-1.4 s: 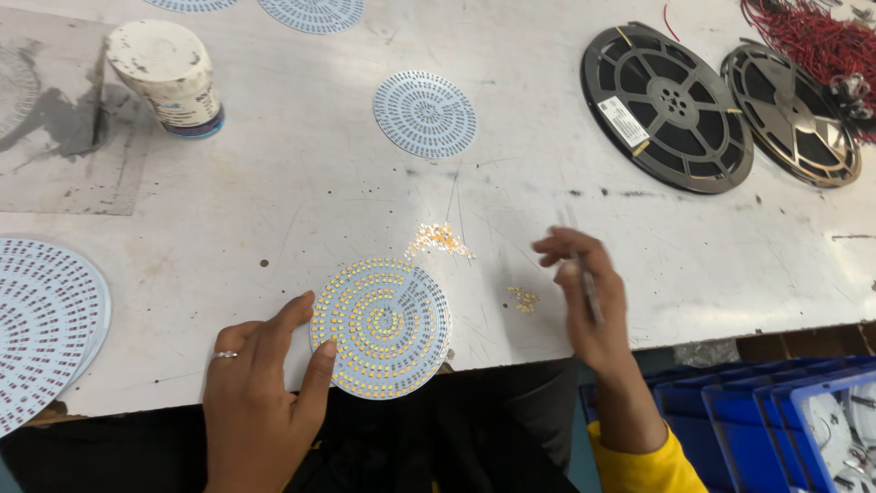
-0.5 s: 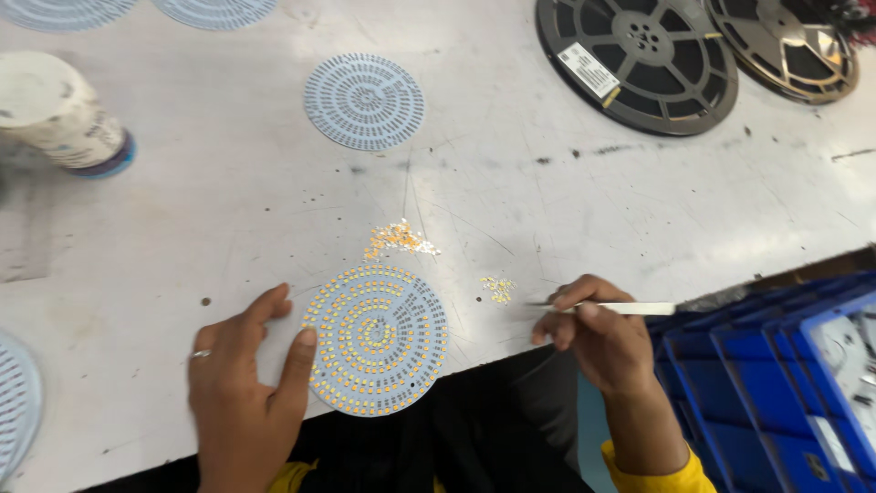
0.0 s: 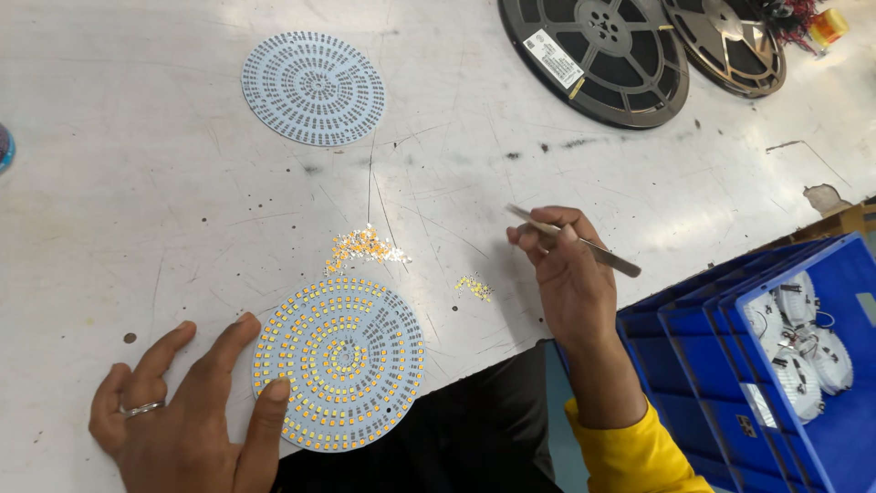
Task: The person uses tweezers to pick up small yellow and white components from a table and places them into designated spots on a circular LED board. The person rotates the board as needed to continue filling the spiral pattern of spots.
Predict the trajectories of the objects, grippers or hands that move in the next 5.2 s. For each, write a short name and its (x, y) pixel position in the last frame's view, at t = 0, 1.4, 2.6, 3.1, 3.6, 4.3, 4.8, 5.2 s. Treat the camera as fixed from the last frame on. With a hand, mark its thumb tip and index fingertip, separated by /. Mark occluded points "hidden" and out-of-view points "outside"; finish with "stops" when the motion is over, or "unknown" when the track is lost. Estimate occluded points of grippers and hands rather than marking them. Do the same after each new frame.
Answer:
metal tweezers: (575, 241) (529, 361) (478, 392) (476, 426) (471, 410) (505, 349) (501, 354) (498, 369)
round LED board with yellow chips: (338, 363) (337, 367) (333, 362) (341, 383) stops
left hand: (281, 382)/(241, 330) (295, 343)/(262, 286) (284, 326)/(257, 270) (272, 363)/(242, 316) (267, 387)/(236, 346) (250, 391)/(221, 363) (243, 399)/(217, 376) (246, 394)/(225, 368)
right hand: (565, 232)/(531, 221) (497, 358)/(504, 352) (448, 386)/(458, 377) (439, 409)/(449, 399) (440, 406)/(449, 393) (477, 352)/(482, 345) (472, 357)/(476, 341) (462, 370)/(469, 362)

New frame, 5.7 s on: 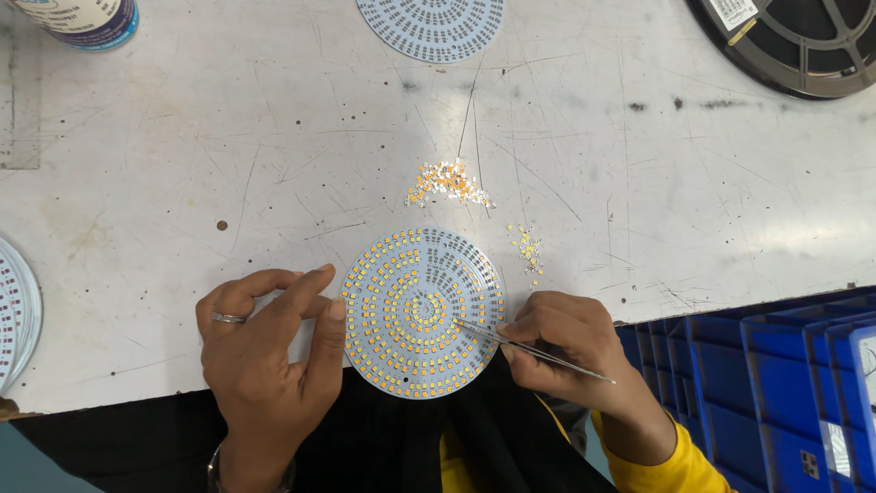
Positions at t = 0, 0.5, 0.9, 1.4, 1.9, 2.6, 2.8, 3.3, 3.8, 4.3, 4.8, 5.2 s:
metal tweezers: (537, 352) (583, 290) (578, 286) (571, 288) (540, 326) (582, 262) (573, 267) (571, 265) (566, 268) (568, 267) (566, 278) (567, 290)
left hand: (344, 299)/(325, 275) (329, 303)/(314, 277) (326, 313)/(307, 287) (326, 304)/(307, 285) (338, 298)/(324, 275) (330, 304)/(315, 278) stops
right hand: (503, 350)/(511, 337) (556, 284)/(560, 276) (550, 281)/(555, 272) (546, 283)/(551, 273) (515, 336)/(515, 322) (556, 261)/(557, 251) (546, 267)/(549, 258) (543, 265)/(548, 256) (540, 271)/(544, 259) (543, 268)/(544, 256) (541, 281)/(543, 267) (542, 292)/(544, 282)

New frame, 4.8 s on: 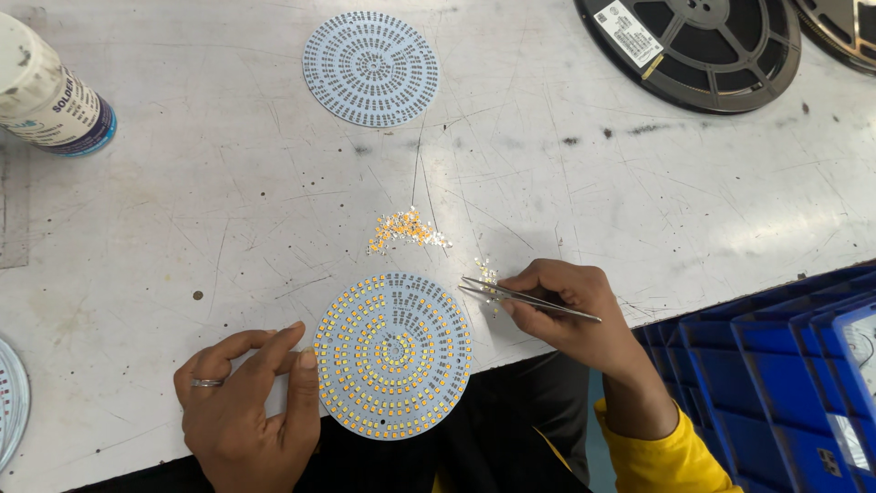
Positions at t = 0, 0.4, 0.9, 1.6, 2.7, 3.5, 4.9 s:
metal tweezers: (531, 300) (534, 312) (568, 360) (524, 457) (564, 358) (564, 361) (574, 345)
left hand: (311, 349)/(292, 328) (310, 350)/(291, 331) (310, 347)/(298, 326) (316, 346)/(299, 325) (296, 359)/(277, 348) (305, 350)/(290, 340) (296, 356)/(282, 342)
right hand: (508, 306)/(509, 292) (510, 317)/(512, 306) (531, 348)/(543, 347) (490, 435)/(498, 426) (535, 347)/(543, 340) (538, 350)/(543, 343) (548, 335)/(556, 328)

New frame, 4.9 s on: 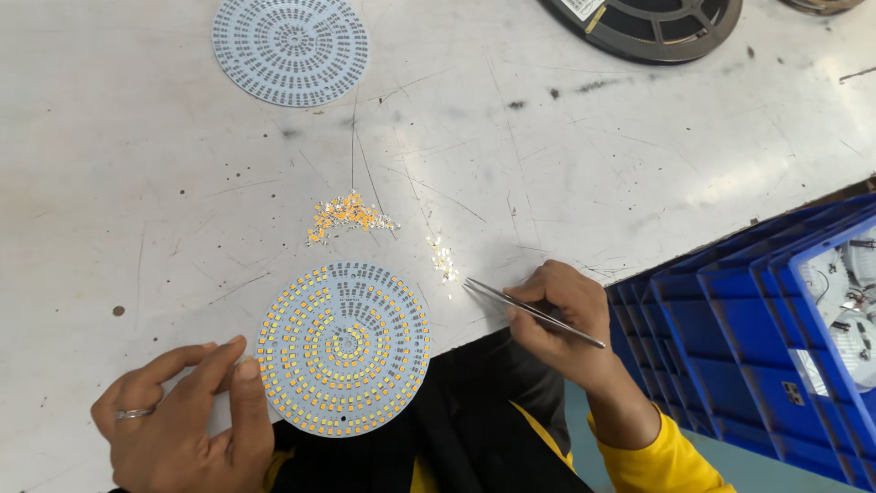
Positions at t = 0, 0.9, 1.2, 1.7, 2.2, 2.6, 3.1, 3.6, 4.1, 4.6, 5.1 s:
metal tweezers: (535, 314) (522, 315) (524, 315) (479, 395) (471, 411) (526, 288) (523, 308) (503, 308) (504, 306) (482, 388) (511, 308)
left hand: (246, 360)/(229, 347) (252, 364)/(230, 354) (250, 355)/(233, 345) (260, 349)/(247, 337) (262, 349)/(250, 337) (254, 354)/(238, 341) (249, 357)/(235, 344) (251, 356)/(235, 345) (258, 352)/(241, 341) (262, 347)/(248, 338) (254, 349)/(240, 340)
right hand: (509, 307)/(517, 299) (499, 311)/(504, 300) (499, 310)/(504, 299) (449, 386)/(458, 373) (440, 398)/(451, 389) (500, 276)/(511, 274) (497, 306)/(502, 297) (474, 309)/(480, 294) (477, 307)/(483, 295) (452, 382)/(460, 370) (483, 305)/(490, 297)

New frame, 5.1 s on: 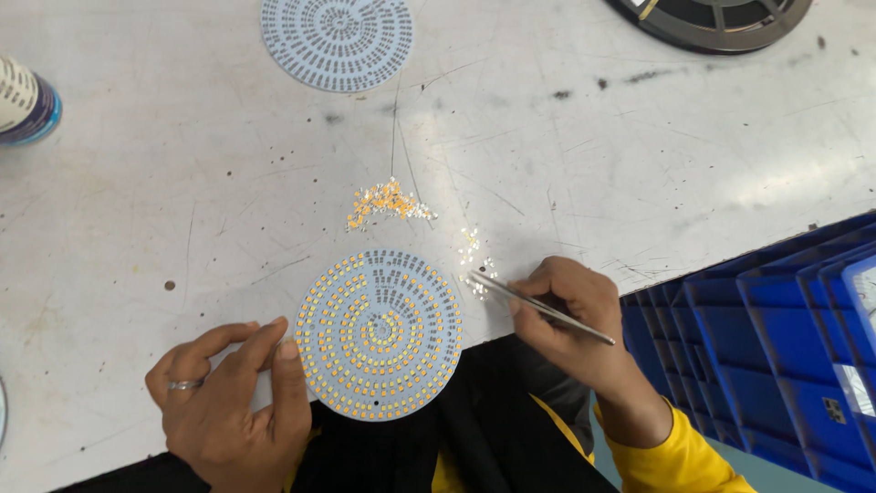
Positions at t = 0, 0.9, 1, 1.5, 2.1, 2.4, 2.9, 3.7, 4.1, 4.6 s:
metal tweezers: (542, 307) (533, 304) (536, 308) (515, 370) (543, 302) (545, 299) (548, 300) (532, 372) (540, 385) (569, 351)
right hand: (513, 302)/(522, 295) (507, 302)/(512, 289) (509, 307)/(515, 295) (483, 365)/(490, 355) (520, 300)/(525, 290) (517, 298)/(522, 287) (520, 298)/(526, 289) (503, 365)/(511, 358) (508, 374)/(516, 367) (524, 341)/(533, 332)

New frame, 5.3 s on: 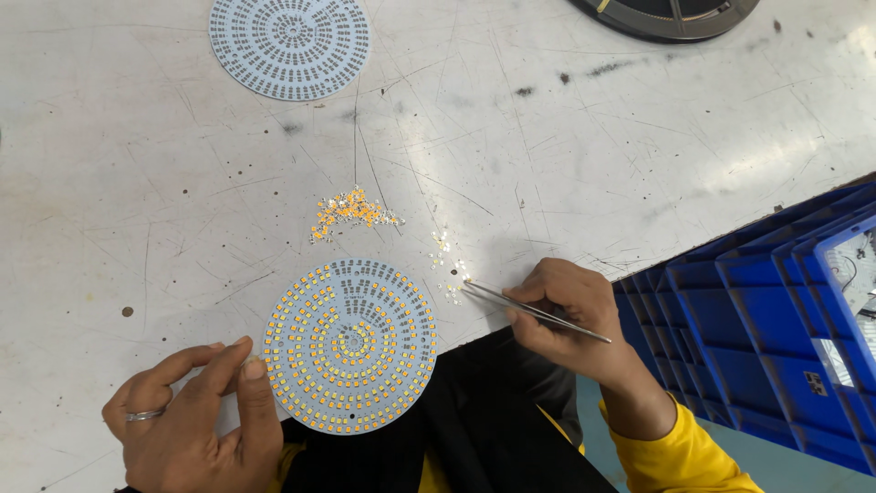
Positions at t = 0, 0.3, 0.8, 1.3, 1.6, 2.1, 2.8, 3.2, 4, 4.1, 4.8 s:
metal tweezers: (538, 312) (538, 311) (529, 356) (518, 368) (536, 323) (522, 309) (519, 311) (508, 362) (510, 370) (510, 372) (550, 305)
right hand: (510, 312)/(517, 301) (510, 312)/(517, 301) (497, 351)/(503, 347) (486, 366)/(492, 359) (501, 323)/(509, 317) (496, 312)/(505, 299) (493, 317)/(497, 308) (478, 366)/(483, 354) (478, 373)/(485, 360) (476, 370)/(482, 360) (521, 302)/(529, 294)

